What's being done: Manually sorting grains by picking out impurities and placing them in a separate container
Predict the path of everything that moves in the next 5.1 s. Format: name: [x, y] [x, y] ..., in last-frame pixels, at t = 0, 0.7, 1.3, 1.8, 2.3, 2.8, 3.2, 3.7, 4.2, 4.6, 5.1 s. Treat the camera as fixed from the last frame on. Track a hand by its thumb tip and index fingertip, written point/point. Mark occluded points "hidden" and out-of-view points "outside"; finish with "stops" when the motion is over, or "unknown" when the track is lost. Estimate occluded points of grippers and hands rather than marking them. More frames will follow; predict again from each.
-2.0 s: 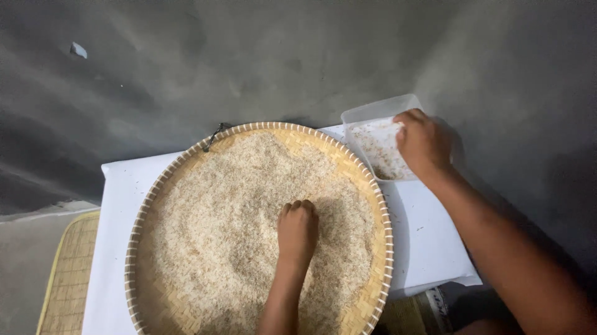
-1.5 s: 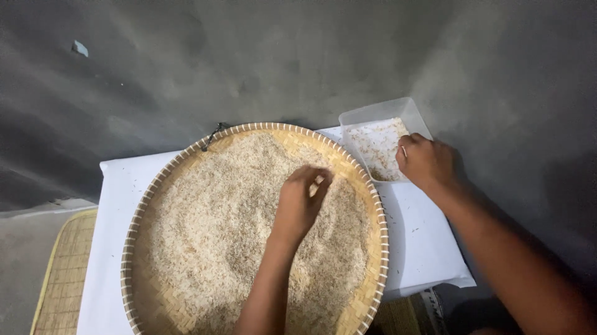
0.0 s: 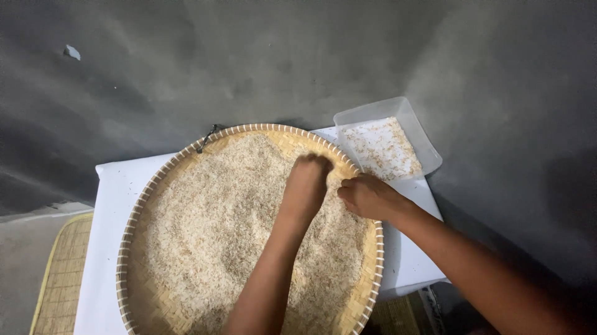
left hand: [328, 169]/[331, 171] [296, 209]/[302, 208] [308, 216]/[309, 218] [311, 208]/[313, 210] [335, 171]/[342, 159] [305, 227]/[310, 224] [300, 225]/[304, 223] [286, 219]/[293, 218] [309, 197]/[310, 194] [320, 201]/[322, 199] [310, 228]/[316, 229]
right hand: [344, 198]/[349, 198] [335, 211]/[337, 209] [332, 215]/[333, 216] [377, 153]/[382, 136] [398, 130]/[414, 120] [335, 217]/[331, 217] [329, 221]/[327, 224] [316, 221]/[323, 221] [314, 194]/[306, 192] [372, 151]/[364, 138] [338, 205]/[336, 212]

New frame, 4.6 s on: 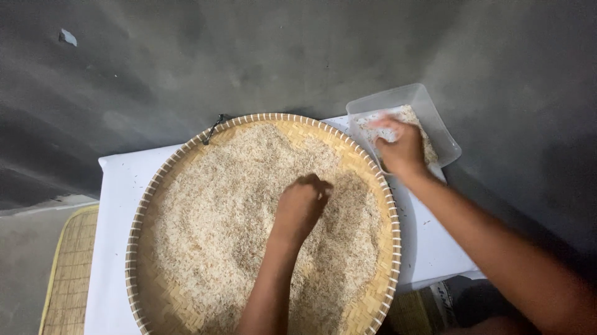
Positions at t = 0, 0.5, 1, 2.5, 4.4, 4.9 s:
left hand: [326, 194]/[327, 192] [315, 221]/[321, 222] [312, 205]/[313, 204] [314, 243]/[317, 249] [300, 240]/[308, 232] [305, 253]/[318, 244]
right hand: [379, 141]/[371, 127] [345, 197]/[343, 204] [331, 232]/[337, 232] [380, 167]/[377, 164] [354, 235]/[344, 240] [352, 238]/[346, 239]

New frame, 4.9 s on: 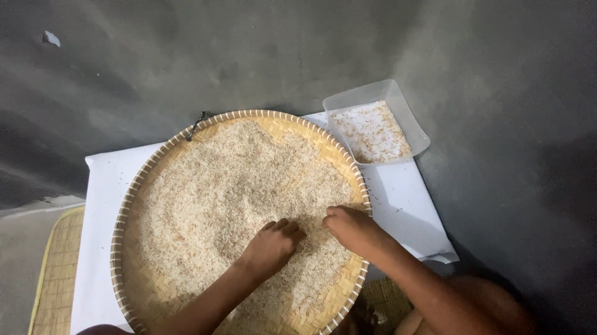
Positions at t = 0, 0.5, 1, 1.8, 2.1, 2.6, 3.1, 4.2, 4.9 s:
pile of rice grains: [241, 216] [241, 216] [241, 216] [241, 216] [238, 223] [237, 222] [230, 222] [241, 217] [241, 217]
left hand: [290, 243]/[303, 234] [289, 230]/[293, 228] [307, 218]/[311, 216] [267, 181]/[275, 175] [201, 171]/[188, 153] [240, 159]/[231, 140] [308, 200]/[304, 175] [254, 158]/[261, 152] [271, 156]/[279, 155]
right hand: [335, 229]/[330, 230] [350, 195]/[353, 198] [354, 196]/[348, 198] [330, 208]/[326, 179] [321, 206]/[318, 182] [321, 208]/[319, 187] [320, 206]/[319, 183] [289, 168]/[280, 158] [291, 167]/[284, 157]

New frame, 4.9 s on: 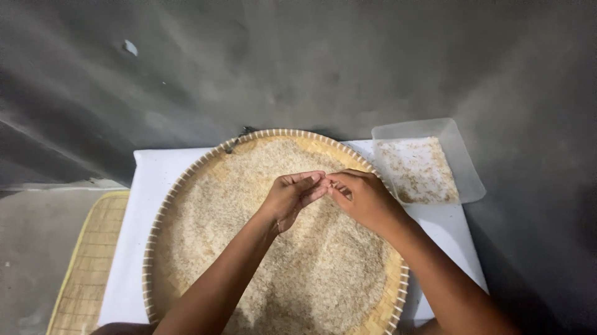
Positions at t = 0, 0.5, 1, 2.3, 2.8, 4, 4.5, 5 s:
left hand: [315, 177]/[322, 176] [272, 183]/[298, 182] [274, 218]/[280, 214] [258, 200]/[256, 180] [263, 202]/[261, 187] [276, 229]/[266, 213] [262, 216]/[270, 218] [270, 219]/[276, 222]
right hand: [334, 191]/[328, 180] [315, 182]/[304, 179] [304, 190]/[293, 209] [311, 205]/[309, 210] [318, 201]/[318, 209] [312, 212]/[316, 216] [346, 167]/[347, 184] [377, 178]/[375, 175]

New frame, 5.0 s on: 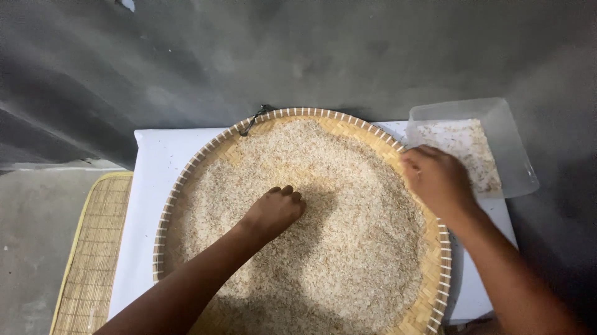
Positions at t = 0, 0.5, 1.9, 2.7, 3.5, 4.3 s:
pile of rice grains: [302, 218] [302, 218] [302, 218] [302, 218] [303, 235] [306, 227]
left hand: [286, 208]/[292, 212] [283, 206]/[289, 207] [316, 194]/[319, 192] [294, 226]/[296, 216] [308, 275]/[283, 224] [321, 254]/[308, 222]
right hand: [409, 166]/[407, 164] [348, 191]/[352, 195] [337, 192]/[330, 192] [432, 198]/[428, 189] [391, 279]/[382, 251] [362, 276]/[352, 246]

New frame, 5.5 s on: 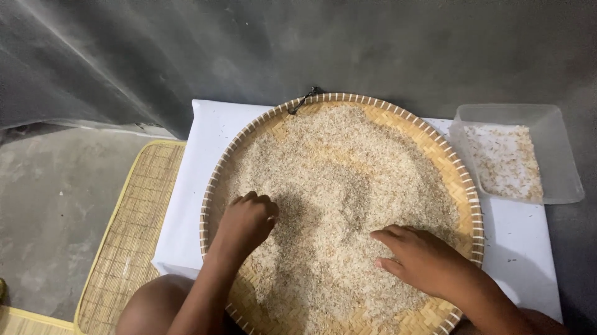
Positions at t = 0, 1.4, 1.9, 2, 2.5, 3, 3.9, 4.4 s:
left hand: [271, 214]/[273, 218] [338, 239]/[346, 241] [341, 244]/[350, 246] [340, 243]/[350, 245] [304, 219]/[310, 209] [291, 199]/[290, 200] [325, 220]/[327, 195] [278, 186]/[313, 202]
right hand: [381, 262]/[376, 237] [357, 256]/[350, 230] [358, 257]/[347, 241] [358, 254]/[346, 240] [405, 204]/[398, 192] [468, 173]/[468, 168] [397, 247]/[387, 240] [398, 247]/[395, 249]

